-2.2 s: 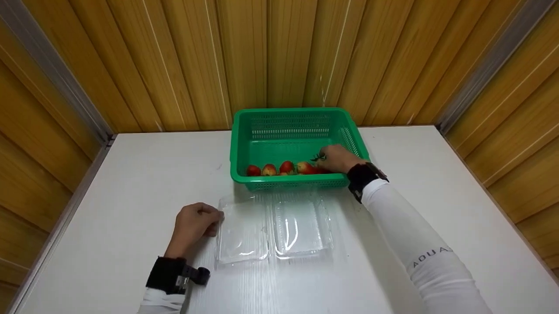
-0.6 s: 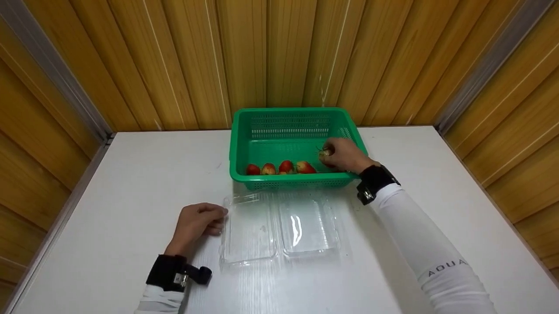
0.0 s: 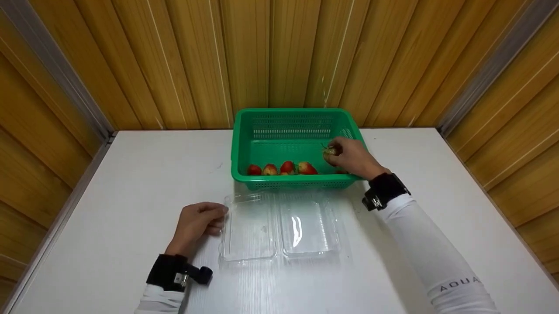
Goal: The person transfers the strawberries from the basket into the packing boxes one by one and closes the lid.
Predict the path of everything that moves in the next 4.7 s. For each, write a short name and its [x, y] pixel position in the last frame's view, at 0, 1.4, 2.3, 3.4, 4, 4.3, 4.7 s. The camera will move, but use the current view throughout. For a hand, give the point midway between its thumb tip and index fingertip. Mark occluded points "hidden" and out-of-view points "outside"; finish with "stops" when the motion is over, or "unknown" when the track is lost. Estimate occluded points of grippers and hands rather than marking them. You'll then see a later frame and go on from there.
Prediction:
red-yellow strawberry with green leaves: [331, 154] [328, 155] [328, 168] [318, 213] [313, 227] [313, 231] [314, 239]
right hand: [331, 155] [330, 160] [330, 174] [320, 221] [316, 234] [316, 240] [319, 245]

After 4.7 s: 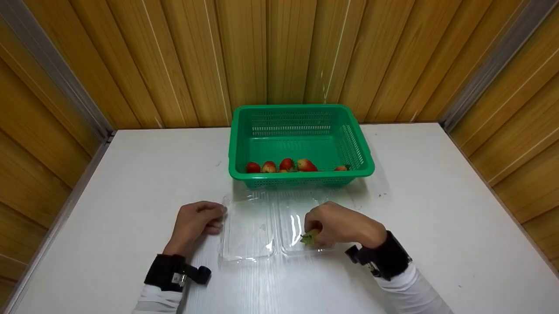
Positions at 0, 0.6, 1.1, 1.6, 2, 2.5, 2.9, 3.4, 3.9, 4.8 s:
right hand: [318, 243] [316, 244] [318, 246] [318, 240] [317, 222] [320, 195] [323, 174] [326, 155] [335, 142] [340, 156]

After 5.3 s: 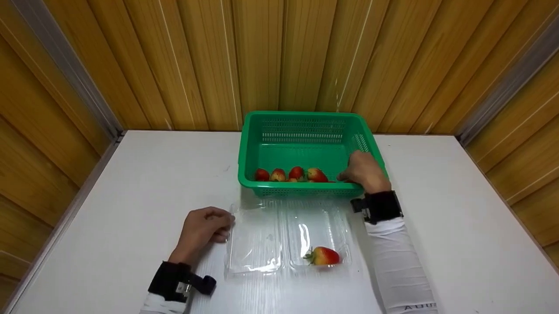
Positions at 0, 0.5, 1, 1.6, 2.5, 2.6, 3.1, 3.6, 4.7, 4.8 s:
red-yellow strawberry with dark leaves: hidden hidden hidden hidden hidden hidden [343, 173] [340, 166] [332, 164] [332, 165]
right hand: [348, 180] [348, 183] [347, 185] [348, 186] [344, 182] [346, 180] [341, 171] [338, 165] [330, 164] [329, 165]

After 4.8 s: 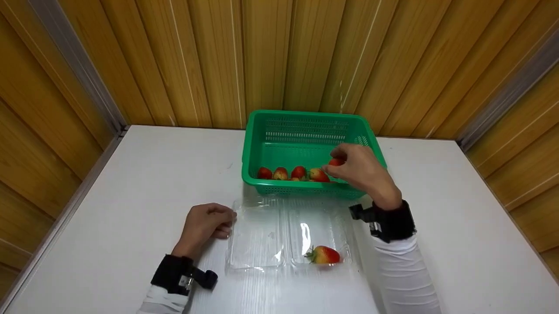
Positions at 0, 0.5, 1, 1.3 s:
red-yellow strawberry with dark leaves: [335, 165] [333, 169] [328, 174] [322, 181]
right hand: [333, 165] [330, 170] [324, 176] [317, 185]

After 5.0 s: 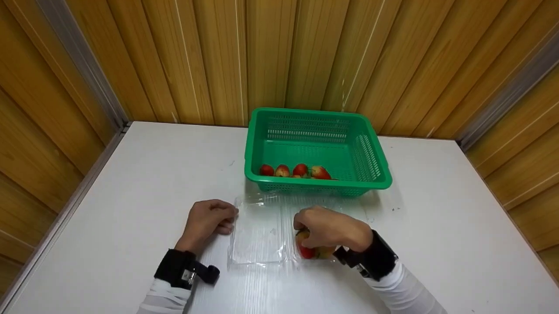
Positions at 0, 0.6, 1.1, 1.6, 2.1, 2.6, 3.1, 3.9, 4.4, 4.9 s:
right hand: [309, 241] [304, 228] [323, 187] [349, 159] [349, 168] [342, 176] [338, 179] [335, 184] [334, 181] [339, 168]

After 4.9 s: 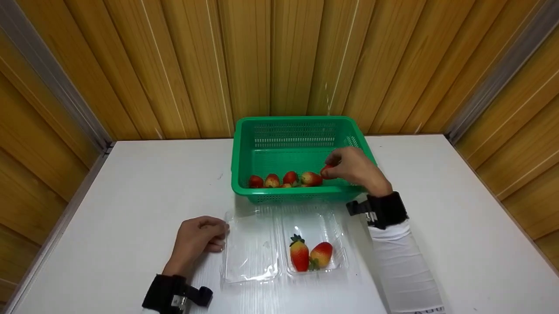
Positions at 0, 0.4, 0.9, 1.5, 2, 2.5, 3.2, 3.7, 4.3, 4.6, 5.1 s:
small red strawberry with thin stem: [328, 172] [332, 172] [337, 178] [338, 188] [341, 199] [337, 207] [330, 217] [326, 225] [321, 232] [320, 235] [318, 237]
right hand: [329, 173] [333, 173] [338, 180] [340, 191] [342, 204] [337, 212] [330, 222] [325, 231] [321, 239] [319, 242] [318, 244]

